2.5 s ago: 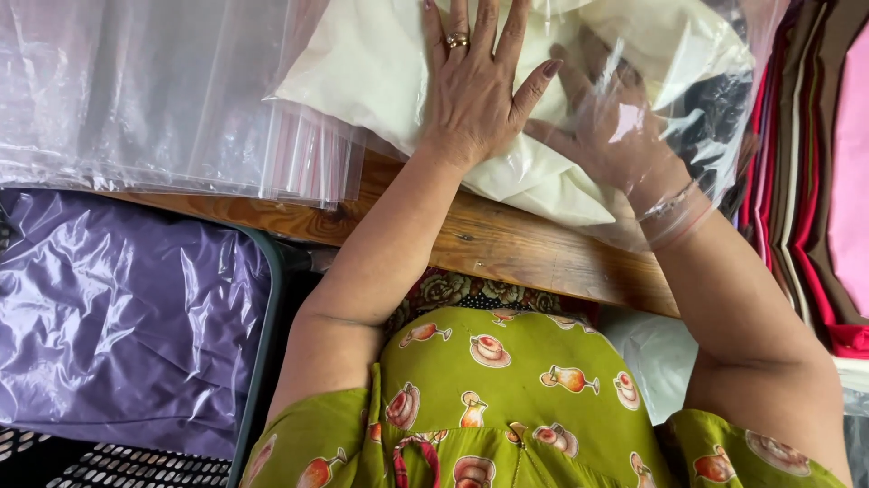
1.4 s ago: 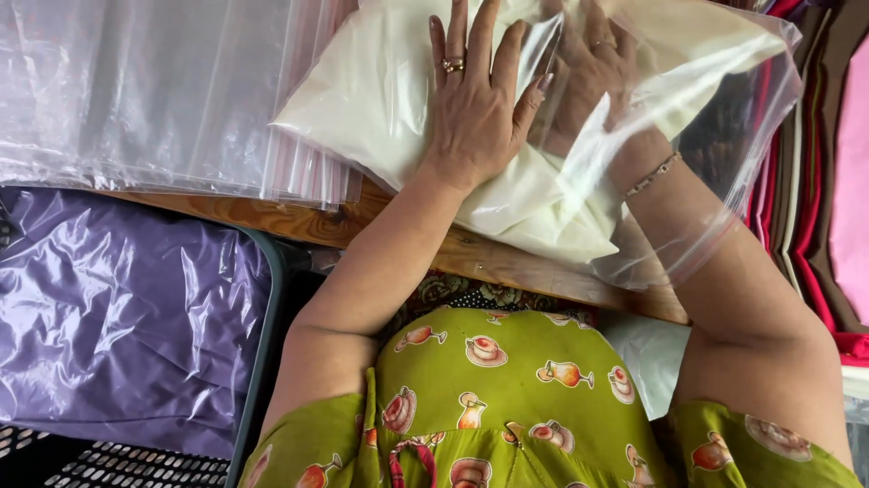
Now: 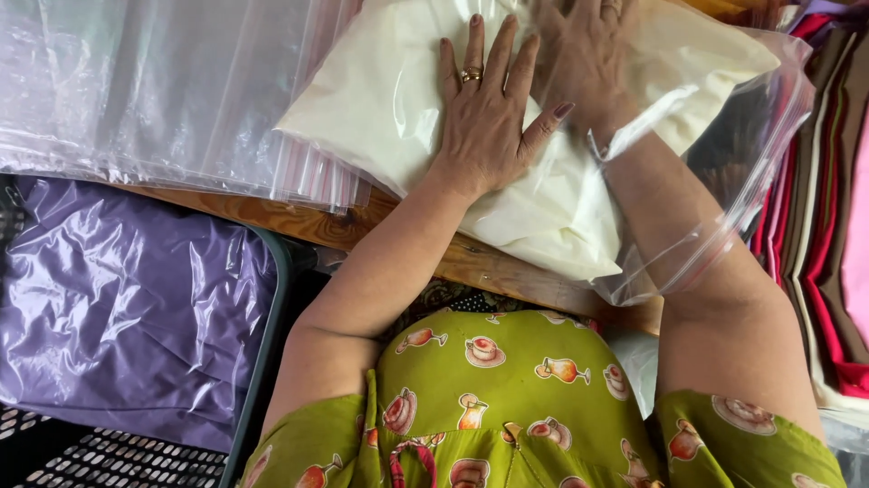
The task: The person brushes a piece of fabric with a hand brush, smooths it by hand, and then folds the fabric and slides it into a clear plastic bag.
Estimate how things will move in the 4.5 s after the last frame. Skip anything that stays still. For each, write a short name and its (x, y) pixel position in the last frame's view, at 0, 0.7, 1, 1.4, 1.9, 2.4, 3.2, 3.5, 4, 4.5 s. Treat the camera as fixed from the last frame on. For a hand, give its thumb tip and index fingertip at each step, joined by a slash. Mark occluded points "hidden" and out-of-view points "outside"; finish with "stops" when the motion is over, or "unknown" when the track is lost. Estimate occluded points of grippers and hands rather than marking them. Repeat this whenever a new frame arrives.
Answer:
clear plastic zip bag: (550, 115) (549, 119) (551, 123) (551, 121) (547, 117) (553, 122) (556, 124) (556, 129) (550, 135) (547, 140)
left hand: (565, 109)/(534, 32) (556, 98)/(536, 40) (564, 104)/(534, 18) (564, 104)/(525, 22) (572, 115)/(536, 16) (561, 97)/(522, 14) (580, 126)/(564, 45) (588, 121)/(567, 43) (588, 133)/(579, 59) (612, 174)/(602, 78)

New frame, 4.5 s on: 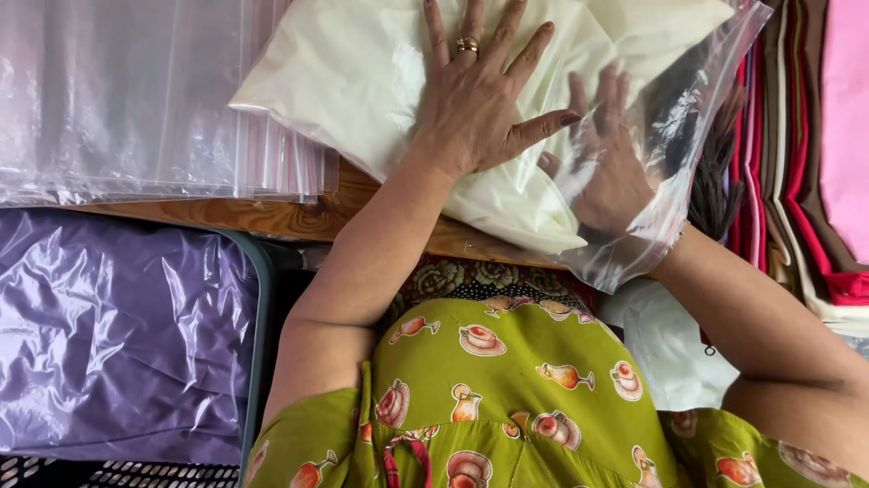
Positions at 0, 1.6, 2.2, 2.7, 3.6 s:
cream folded fabric: (475, 81) (463, 84) (468, 93) (464, 92) (465, 103)
clear plastic zip bag: (505, 92) (490, 90) (488, 95) (482, 96) (484, 107)
left hand: (574, 116)/(552, 19) (558, 65)/outside (496, 67)/(441, 2) (496, 66)/(440, 9) (435, 96)/(378, 32)

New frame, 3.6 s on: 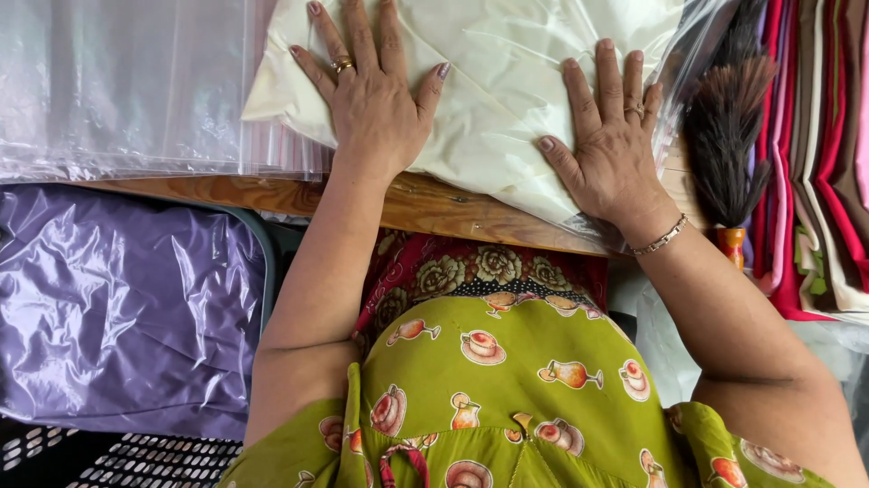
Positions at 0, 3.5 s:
cream folded fabric: (472, 75) (458, 52)
clear plastic zip bag: (492, 79) (478, 56)
left hand: (441, 67)/outside outside
right hand: (542, 140)/(571, 63) (437, 89)/(491, 5)

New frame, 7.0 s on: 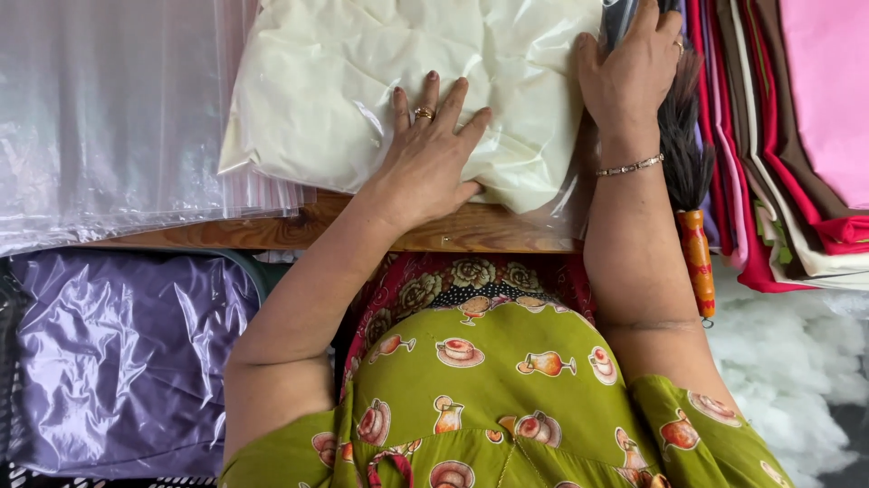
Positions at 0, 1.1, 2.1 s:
cream folded fabric: (414, 81) (393, 88) (395, 87)
clear plastic zip bag: (432, 84) (408, 101) (412, 97)
left hand: (476, 190)/(487, 110) (443, 163)/(391, 82) (423, 70)/(370, 31)
right hand: (589, 36)/outside (582, 28)/(590, 37) (592, 22)/(605, 34)

